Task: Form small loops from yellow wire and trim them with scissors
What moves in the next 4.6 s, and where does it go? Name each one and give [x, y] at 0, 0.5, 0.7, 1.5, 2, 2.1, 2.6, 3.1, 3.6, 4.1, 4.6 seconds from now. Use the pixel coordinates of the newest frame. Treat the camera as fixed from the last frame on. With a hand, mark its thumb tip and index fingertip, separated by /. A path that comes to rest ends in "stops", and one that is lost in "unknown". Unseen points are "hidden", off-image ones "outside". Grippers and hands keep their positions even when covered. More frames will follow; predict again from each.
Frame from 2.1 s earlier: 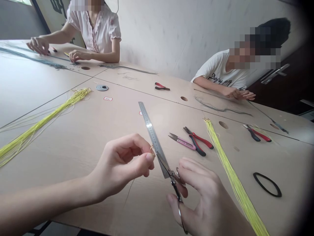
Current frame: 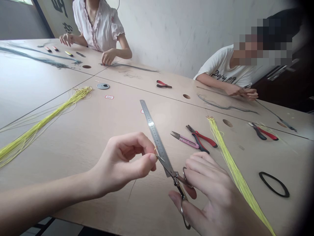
right hand: [178, 184]/[199, 201] [176, 190]/[198, 203] [177, 188]/[198, 203] [177, 186]/[198, 204] [177, 186]/[199, 205] [177, 187]/[199, 206] [170, 192]/[198, 202] stops

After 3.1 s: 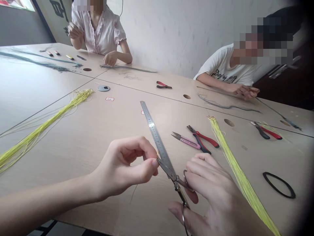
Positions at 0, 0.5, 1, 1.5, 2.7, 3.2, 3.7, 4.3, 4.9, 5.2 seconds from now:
small metal scissors: [177, 182] [177, 182] [176, 181] [177, 181] [175, 143] [220, 172] [227, 178] [250, 196] hidden hidden
yellow wire strand with hooked end: [158, 156] [157, 154] [157, 154] [157, 154] [153, 133] [133, 129] [146, 140] [157, 146] [166, 158] [167, 160]
left hand: [157, 164]/[152, 169] [158, 159]/[153, 166] [159, 162]/[153, 167] [158, 159]/[152, 165] [144, 134]/[143, 143] [142, 122]/[141, 123] [154, 134]/[152, 142] [162, 141]/[153, 157] [170, 156]/[163, 169] [175, 163]/[165, 175]
right hand: [172, 194]/[200, 207] [174, 192]/[201, 209] [171, 194]/[200, 207] [172, 193]/[198, 207] [169, 151]/[182, 150] [217, 181]/[219, 182] [204, 171]/[204, 166] [172, 146]/[167, 148] [175, 160]/[170, 160] [171, 161]/[167, 161]

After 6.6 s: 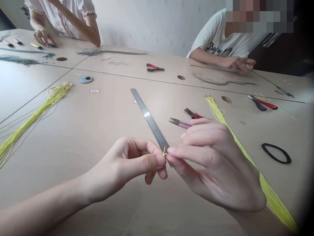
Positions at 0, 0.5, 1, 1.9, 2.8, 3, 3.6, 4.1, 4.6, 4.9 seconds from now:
yellow wire strand with hooked end: [164, 154] [165, 157] [162, 157] [166, 158] [167, 160] [166, 161] [161, 150] [162, 152] [160, 153] [164, 160]
left hand: [167, 158]/[166, 171] [168, 161]/[165, 177] [169, 163]/[163, 175] [170, 164]/[164, 176] [166, 164]/[162, 174] [165, 163]/[164, 173] [164, 153]/[160, 165] [169, 155]/[162, 173] [167, 158]/[158, 170] [175, 163]/[163, 175]
right hand: [172, 154]/[168, 154] [173, 156]/[165, 156] [173, 160]/[160, 154] [183, 154]/[183, 162] [172, 158]/[169, 162] [173, 157]/[172, 168] [189, 138]/[185, 148] [172, 150]/[164, 152] [175, 151]/[166, 157] [172, 155]/[169, 162]

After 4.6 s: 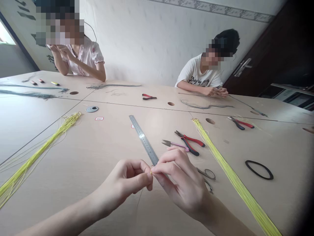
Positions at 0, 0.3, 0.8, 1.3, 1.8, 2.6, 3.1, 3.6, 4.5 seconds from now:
steel ruler: [146, 144] [146, 144] [146, 144] [146, 144] [142, 157] [144, 191] [151, 204] [151, 231] [145, 184]
yellow wire strand with hooked end: [151, 171] [153, 176] [153, 172] [144, 158] [114, 154] [130, 173] hidden hidden hidden
left hand: [156, 175]/[150, 185] [160, 178]/[153, 189] [158, 175]/[149, 184] [147, 160]/[143, 168] [116, 135]/[116, 133] [141, 159]/[142, 151] [144, 161]/[144, 154] [142, 167]/[140, 160] [96, 54]/[99, 90]
right hand: [159, 168]/[154, 173] [159, 172]/[156, 177] [160, 172]/[157, 177] [156, 162]/[149, 159] [145, 197]/[142, 180] outside outside outside outside

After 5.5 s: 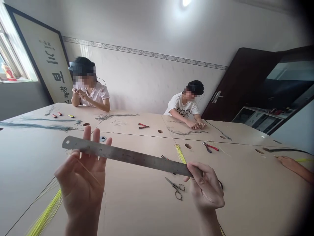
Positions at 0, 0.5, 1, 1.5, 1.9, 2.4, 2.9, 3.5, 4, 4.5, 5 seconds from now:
steel ruler: [130, 157] [138, 158] [134, 122] [188, 128] [177, 132] [174, 136] [171, 127] [173, 122] [177, 118] [176, 139] [173, 138]
yellow wire strand with hooked end: [75, 157] [85, 150] [126, 122] [137, 135] [141, 135] [146, 141] [150, 145] [153, 146] [154, 145] [151, 143] [152, 143]
left hand: [78, 148]/[80, 150] [83, 142]/[82, 147] [129, 116]/[129, 122] [137, 134]/[139, 137] [142, 134]/[142, 143] [148, 140]/[144, 149] [152, 143]/[147, 151] [153, 144]/[149, 153] [154, 143]/[151, 151] [150, 141]/[147, 150] [152, 139]/[147, 150]
right hand: [192, 171]/[191, 167] [194, 164]/[191, 158] [144, 146]/[145, 150] [161, 131]/[151, 135] [166, 135]/[156, 136] [165, 138]/[156, 142] [158, 138]/[152, 140] [155, 137]/[153, 145] [157, 136]/[154, 143] [169, 137]/[163, 142] [166, 137]/[161, 142]

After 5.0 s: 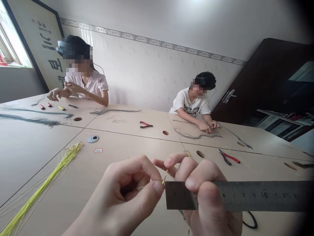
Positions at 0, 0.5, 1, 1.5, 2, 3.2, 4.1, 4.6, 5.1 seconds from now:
left hand: [164, 172]/[153, 200] [167, 174]/[155, 202] [165, 174]/[155, 203] [167, 175]/[153, 203] [167, 176]/[152, 204] stops

